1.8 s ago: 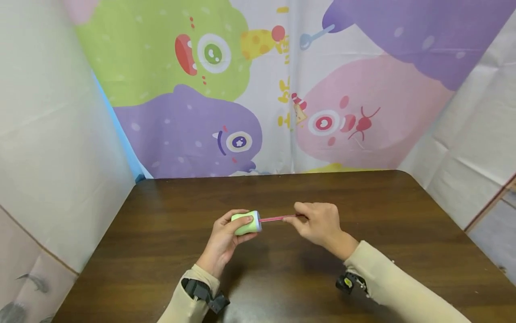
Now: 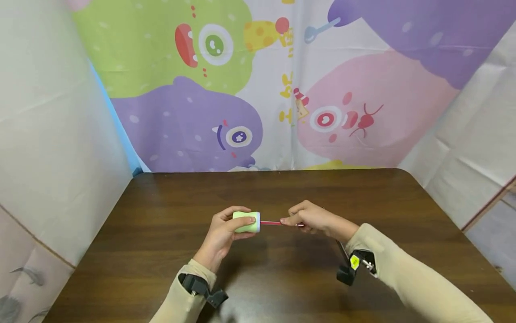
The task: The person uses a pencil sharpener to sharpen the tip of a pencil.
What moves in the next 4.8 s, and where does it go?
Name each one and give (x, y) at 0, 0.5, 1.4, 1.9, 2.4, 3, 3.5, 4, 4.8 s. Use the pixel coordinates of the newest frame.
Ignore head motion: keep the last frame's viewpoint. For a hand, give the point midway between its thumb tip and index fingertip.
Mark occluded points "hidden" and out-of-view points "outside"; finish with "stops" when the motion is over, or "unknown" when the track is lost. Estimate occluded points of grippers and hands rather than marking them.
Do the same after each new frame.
red pencil: (285, 224) (283, 212) (286, 220) (291, 214) (287, 218) (287, 217) (289, 218) stops

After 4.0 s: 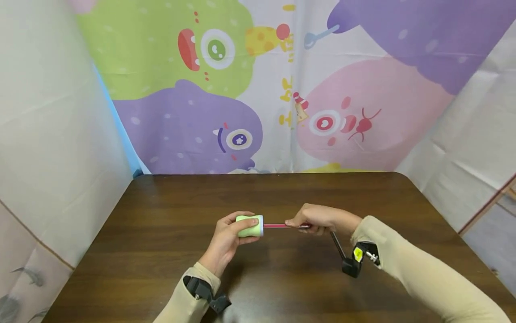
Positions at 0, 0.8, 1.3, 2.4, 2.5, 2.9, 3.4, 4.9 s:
right hand: (292, 223) (291, 221) (292, 229) (292, 224) (288, 224) (283, 214) (282, 225) (295, 218)

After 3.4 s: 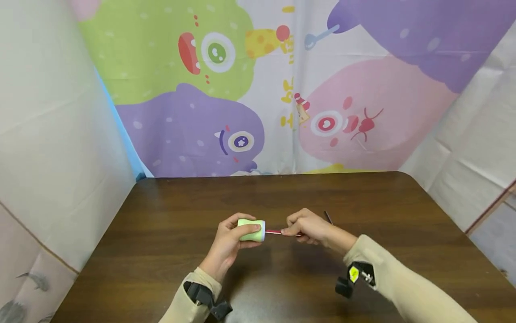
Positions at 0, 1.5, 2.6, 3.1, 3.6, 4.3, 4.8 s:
red pencil: (289, 233) (293, 226) (288, 228) (287, 222) (292, 230) stops
right hand: (285, 227) (298, 220) (291, 228) (289, 219) (295, 225) (301, 232) (296, 232)

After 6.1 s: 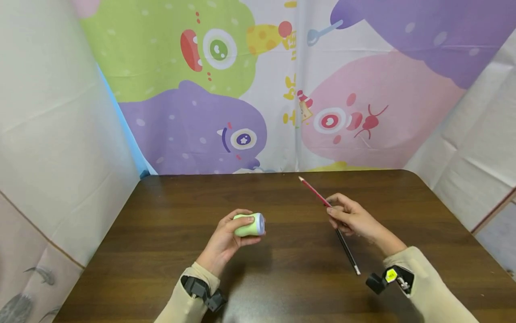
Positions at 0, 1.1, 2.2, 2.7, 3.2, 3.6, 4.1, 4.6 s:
red pencil: (323, 200) (354, 213) stops
black pencil: (343, 241) (343, 241) (343, 241) (343, 241) (339, 240) (328, 213) (308, 212) (298, 219)
right hand: (320, 206) (345, 211) (346, 214) (335, 233) (335, 241) (324, 215) (313, 211) (303, 217)

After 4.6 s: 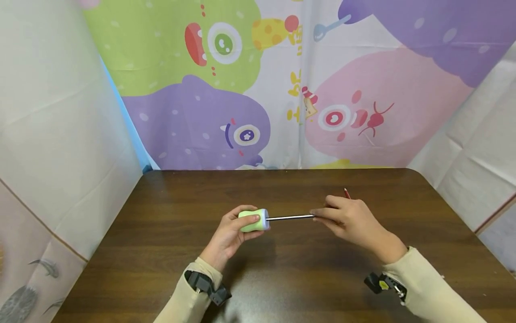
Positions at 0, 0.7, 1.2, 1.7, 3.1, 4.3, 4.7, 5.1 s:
black pencil: (303, 216) (303, 216) (300, 215) hidden (306, 220) (301, 221) (304, 231) (304, 218)

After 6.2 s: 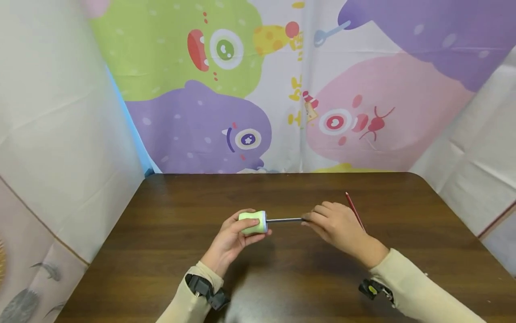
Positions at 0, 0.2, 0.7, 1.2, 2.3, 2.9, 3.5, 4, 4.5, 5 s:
green pencil sharpener: (252, 223) (255, 223) (258, 226) (254, 223) (251, 222) (254, 224) (252, 222) (257, 227) stops
left hand: (254, 215) (255, 215) (260, 219) (255, 214) (253, 214) (255, 216) (254, 214) (259, 218) (266, 221) (263, 222)
right hand: (296, 218) (299, 216) (304, 221) (296, 216) (295, 216) (301, 222) (298, 217) (302, 223) (306, 226) (303, 224)

